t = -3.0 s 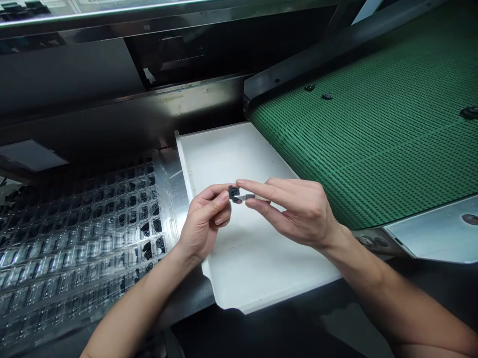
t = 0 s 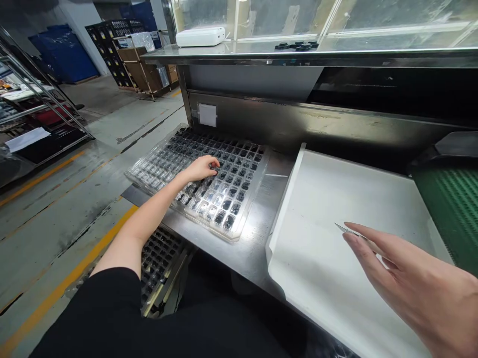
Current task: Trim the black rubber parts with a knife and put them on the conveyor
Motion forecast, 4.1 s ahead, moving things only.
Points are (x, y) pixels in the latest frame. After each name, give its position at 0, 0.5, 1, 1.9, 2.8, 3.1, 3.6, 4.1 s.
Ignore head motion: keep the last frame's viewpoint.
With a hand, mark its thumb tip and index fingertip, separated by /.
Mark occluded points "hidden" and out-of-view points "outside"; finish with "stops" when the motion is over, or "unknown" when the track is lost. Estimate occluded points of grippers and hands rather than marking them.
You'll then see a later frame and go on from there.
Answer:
small trimming knife: (366, 242) (361, 241) (364, 245) (365, 274) (345, 269) (350, 273) (353, 277) (347, 277)
black rubber part: outside outside outside outside outside outside (418, 177) (402, 187)
left hand: (216, 172)/(218, 168) (211, 170)/(215, 168) (217, 167)/(215, 168) outside outside outside (459, 179)/(452, 173) (423, 164)/(423, 185)
right hand: (353, 235)/(355, 222) (352, 232)/(354, 225) (338, 232)/(338, 229) (344, 265)/(327, 259) (323, 272)/(309, 267) (328, 275)/(313, 270) (331, 277)/(315, 273) (324, 274)/(309, 269)

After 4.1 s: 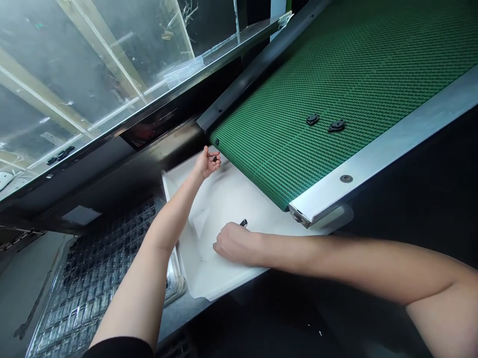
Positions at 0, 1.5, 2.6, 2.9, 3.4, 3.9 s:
black rubber part: (214, 158) (214, 160) (213, 165) (213, 164) (213, 165) (214, 169)
left hand: (207, 145)/(217, 152) (207, 145)/(219, 151) (225, 148)/(223, 158) (226, 150)/(223, 158) (226, 154)/(224, 159) (228, 156)/(222, 161)

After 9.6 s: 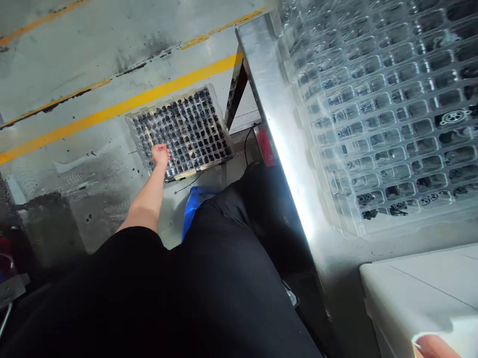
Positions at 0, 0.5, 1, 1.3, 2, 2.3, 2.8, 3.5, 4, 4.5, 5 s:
small trimming knife: hidden (420, 349) outside outside outside outside outside outside outside outside outside

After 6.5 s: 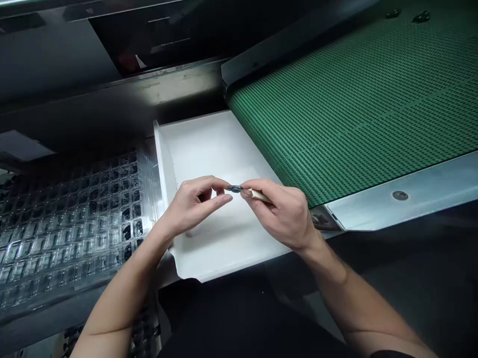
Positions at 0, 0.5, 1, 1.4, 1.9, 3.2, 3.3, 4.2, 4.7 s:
small trimming knife: (256, 195) (255, 198) (247, 197) (247, 206) (247, 207) (257, 205) (257, 204) (243, 184) (203, 178)
black rubber part: (235, 188) (234, 192) (228, 189) (235, 189) (225, 197) (232, 199) (232, 200) (220, 186) (189, 165)
left hand: (232, 197)/(232, 192) (232, 196)/(233, 195) (226, 187)/(228, 188) (239, 184)/(239, 191) (237, 202)/(232, 199) (231, 200)/(238, 200) (230, 201)/(238, 200) (222, 188)/(223, 170) (195, 170)/(196, 157)
right hand: (246, 192)/(242, 192) (244, 194)/(239, 194) (247, 193)/(239, 191) (248, 192)/(237, 186) (242, 200)/(229, 189) (234, 209)/(232, 190) (234, 209)/(231, 191) (217, 193)/(218, 176) (181, 171)/(196, 161)

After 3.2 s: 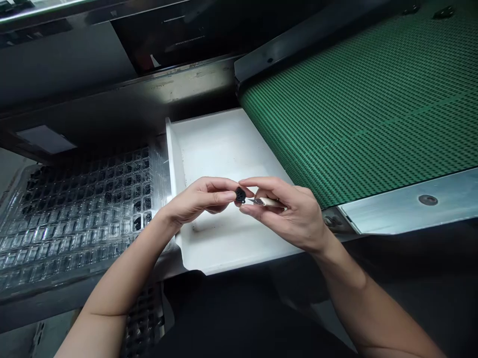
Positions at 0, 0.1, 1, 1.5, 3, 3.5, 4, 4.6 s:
small trimming knife: (266, 202) (266, 200) (252, 180) (212, 172) (223, 169) (221, 169) stops
black rubber part: (240, 195) (240, 196) (228, 181) (199, 159) (195, 160) (197, 160) stops
left hand: (239, 195)/(246, 197) (238, 196)/(246, 197) (231, 182)/(233, 165) (205, 164)/(206, 152) (190, 159)/(200, 153) (192, 158)/(200, 153) (194, 159)/(202, 155) (194, 160)/(202, 156)
right hand: (242, 204)/(241, 185) (242, 204)/(240, 187) (225, 188)/(227, 172) (191, 164)/(206, 156) (209, 169)/(202, 148) stops

